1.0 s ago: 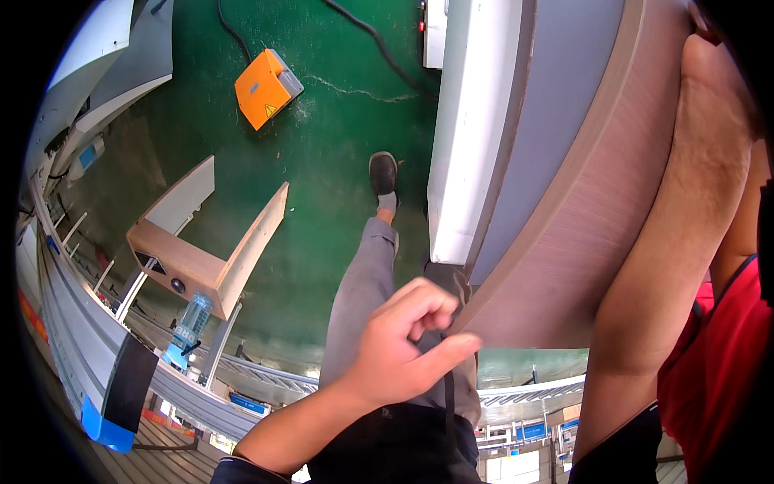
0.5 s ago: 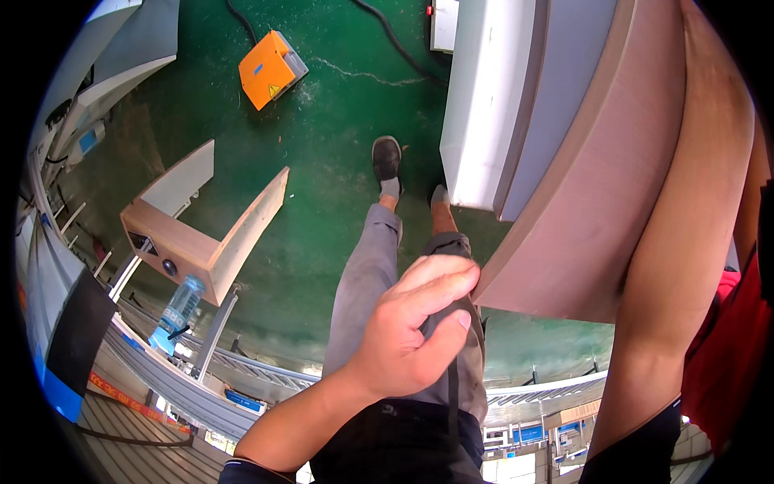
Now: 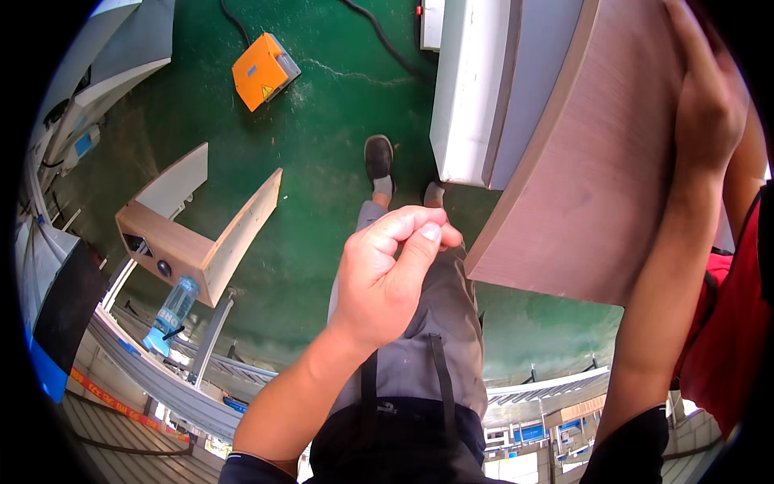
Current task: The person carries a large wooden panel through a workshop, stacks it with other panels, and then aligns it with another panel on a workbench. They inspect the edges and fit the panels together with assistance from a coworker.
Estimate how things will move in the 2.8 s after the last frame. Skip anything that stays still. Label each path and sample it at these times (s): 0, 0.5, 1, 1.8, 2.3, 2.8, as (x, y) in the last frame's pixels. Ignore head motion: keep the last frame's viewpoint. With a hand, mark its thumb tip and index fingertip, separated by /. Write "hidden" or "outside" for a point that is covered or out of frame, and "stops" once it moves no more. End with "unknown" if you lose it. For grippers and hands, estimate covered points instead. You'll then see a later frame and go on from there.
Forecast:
large brown wooden panel: (605, 151) (591, 123) (624, 87) (608, 104) (604, 22) hidden
left hand: (433, 222)/(448, 216) (443, 244)/(456, 233) (469, 239)/(482, 205) (428, 153)/(417, 162) (260, 187)/(255, 189) unknown

